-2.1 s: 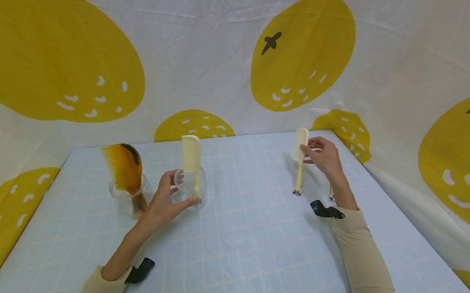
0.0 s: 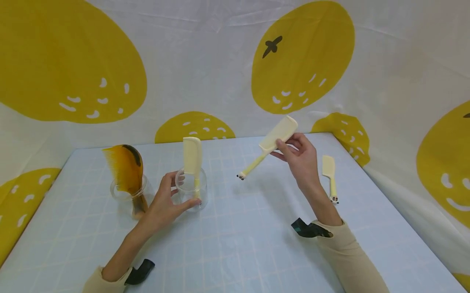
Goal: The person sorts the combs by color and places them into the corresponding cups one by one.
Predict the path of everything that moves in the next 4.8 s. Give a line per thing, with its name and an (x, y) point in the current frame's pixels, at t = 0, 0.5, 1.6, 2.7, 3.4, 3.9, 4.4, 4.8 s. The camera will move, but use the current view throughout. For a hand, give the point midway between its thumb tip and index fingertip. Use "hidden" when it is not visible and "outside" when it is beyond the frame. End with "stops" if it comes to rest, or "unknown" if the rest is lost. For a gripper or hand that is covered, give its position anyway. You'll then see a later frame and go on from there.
cream comb with panda handle: (268, 147) (257, 141) (212, 150) (188, 172) (192, 174) (198, 174) stops
right hand: (279, 139) (270, 132) (221, 143) (187, 165) (200, 166) (213, 170) (233, 166) (253, 155)

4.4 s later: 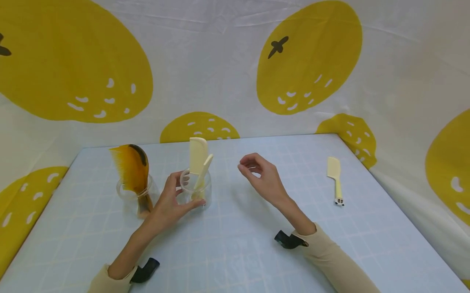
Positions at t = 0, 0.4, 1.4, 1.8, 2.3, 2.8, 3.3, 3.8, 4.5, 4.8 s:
cream comb with panda handle: (336, 178) (336, 178) (336, 178) (336, 178) (336, 178) (336, 178) (336, 177) (331, 171) (317, 159) (309, 156)
right hand: (238, 166) (258, 156) (295, 142) (309, 140) (329, 145) (340, 158) (340, 167) (334, 154) (324, 142) (317, 139)

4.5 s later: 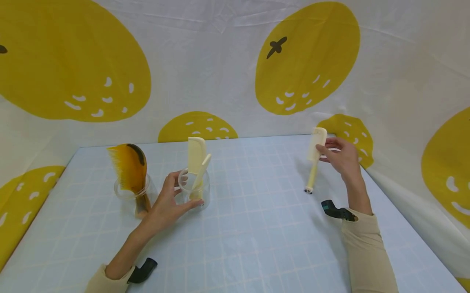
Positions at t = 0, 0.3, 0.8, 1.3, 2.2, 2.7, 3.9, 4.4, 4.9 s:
cream comb with panda handle: (315, 159) (307, 155) (295, 152) (284, 150) (259, 150) (244, 144) (201, 163) (192, 176) (190, 180)
right hand: (322, 142) (315, 139) (304, 138) (293, 136) (272, 137) (259, 133) (210, 153) (195, 170) (193, 175)

